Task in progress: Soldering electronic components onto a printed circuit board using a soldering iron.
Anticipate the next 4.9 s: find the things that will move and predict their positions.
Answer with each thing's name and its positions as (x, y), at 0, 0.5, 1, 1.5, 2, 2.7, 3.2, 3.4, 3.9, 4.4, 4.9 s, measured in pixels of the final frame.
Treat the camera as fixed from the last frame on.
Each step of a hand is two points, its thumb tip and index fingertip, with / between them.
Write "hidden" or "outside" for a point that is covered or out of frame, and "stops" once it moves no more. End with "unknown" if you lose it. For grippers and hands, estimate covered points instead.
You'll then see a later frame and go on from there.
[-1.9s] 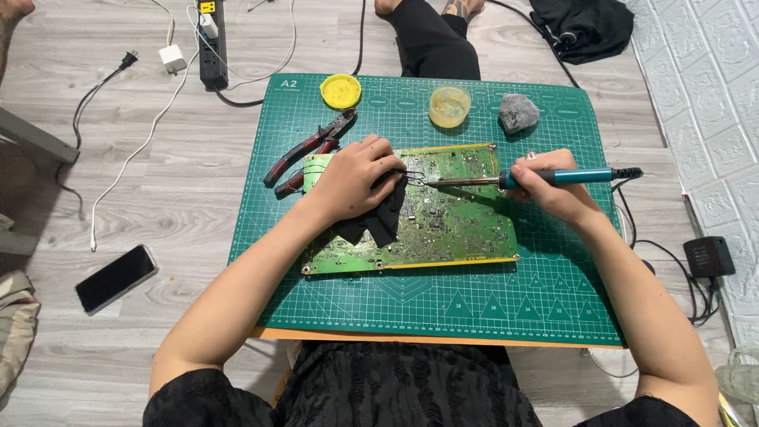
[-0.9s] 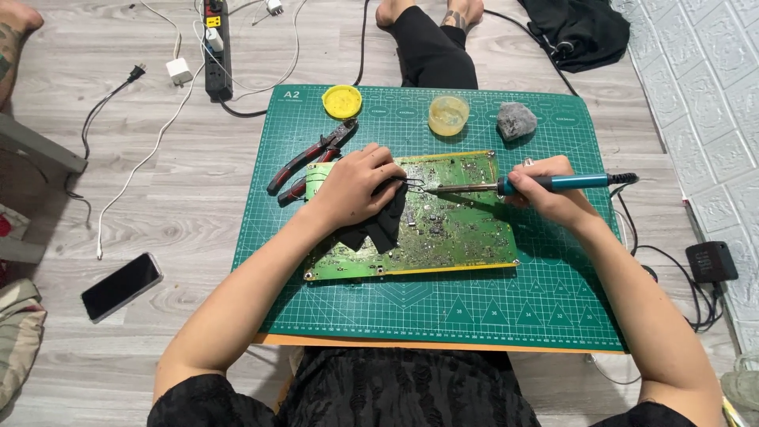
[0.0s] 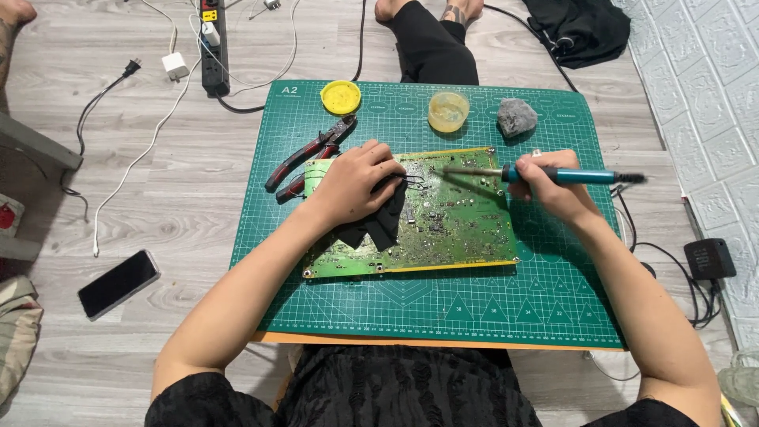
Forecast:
teal-handled soldering iron: (530, 174) (530, 174) (528, 178) (530, 175) (529, 178) (526, 178) (526, 178) (528, 176) (526, 172) (513, 183) (514, 188)
right hand: (518, 159)/(524, 197) (520, 158)/(523, 196) (517, 163)/(519, 199) (520, 160)/(520, 195) (516, 163)/(518, 198) (514, 163)/(518, 197) (514, 164)/(519, 197) (515, 163)/(519, 198) (514, 157)/(519, 196) (497, 173)/(508, 199) (497, 175)/(512, 200)

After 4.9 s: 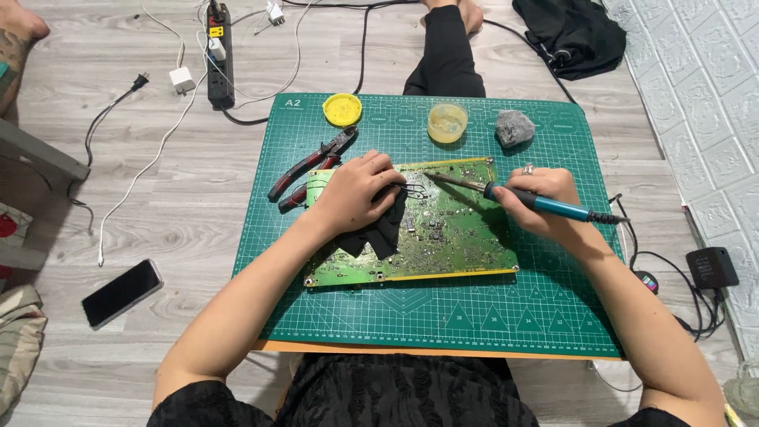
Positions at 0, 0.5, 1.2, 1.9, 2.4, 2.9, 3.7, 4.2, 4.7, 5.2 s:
teal-handled soldering iron: (512, 196) (509, 210) (509, 211) (504, 215) stops
right hand: (495, 184)/(510, 208) (488, 201)/(512, 206) (489, 207)/(512, 205) (485, 211)/(509, 209) (484, 213)/(504, 211) (480, 211)/(500, 209) (485, 210)/(503, 211) stops

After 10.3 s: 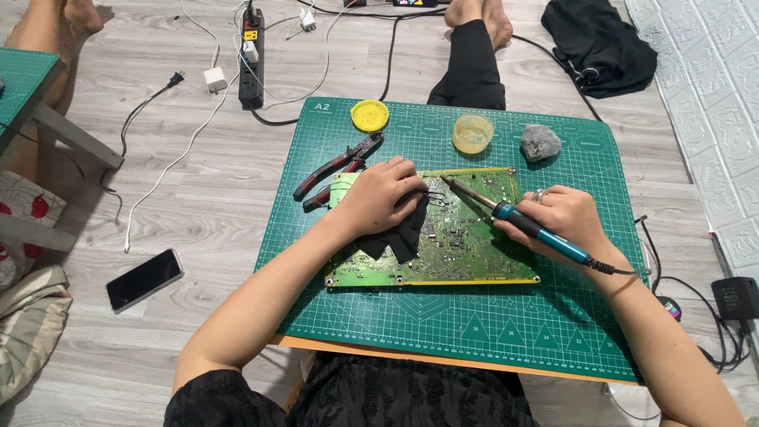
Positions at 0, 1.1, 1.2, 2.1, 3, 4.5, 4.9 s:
teal-handled soldering iron: (522, 222) (525, 222) (523, 222) (525, 221) (526, 225) (538, 214) (533, 217)
right hand: (503, 221)/(525, 221) (507, 218)/(529, 221) (505, 219)/(527, 222) (508, 217)/(530, 224) (509, 223)/(529, 225) (525, 203)/(533, 233) (519, 205)/(529, 232)

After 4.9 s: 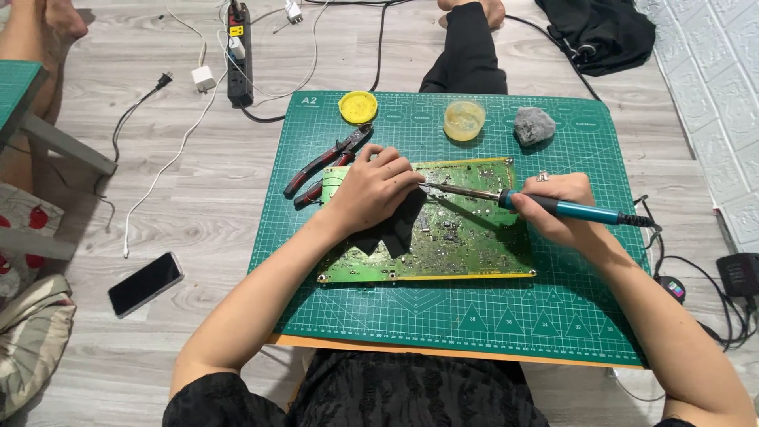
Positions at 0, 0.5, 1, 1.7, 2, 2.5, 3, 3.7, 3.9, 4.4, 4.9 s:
teal-handled soldering iron: (528, 203) (527, 204) (527, 205) (520, 210) (519, 210) (518, 211) (518, 211) (516, 212) (516, 213) (517, 213) (524, 209)
left hand: (423, 177)/(419, 179) (423, 176)/(418, 177) (424, 179)/(422, 177) (428, 185)/(426, 181) (431, 190)/(423, 186) (425, 186)/(426, 184) (422, 185)/(426, 183) (422, 186)/(437, 169) (424, 187)/(439, 170) (422, 187)/(433, 170) (422, 185)/(423, 174)
right hand: (512, 192)/(525, 219) (510, 195)/(528, 219) (511, 198)/(524, 222) (504, 204)/(518, 226) (503, 203)/(518, 225) (501, 205)/(515, 225) (500, 204)/(519, 221) (500, 210)/(512, 223) (500, 210)/(513, 222) (498, 209)/(515, 223) (504, 203)/(525, 223)

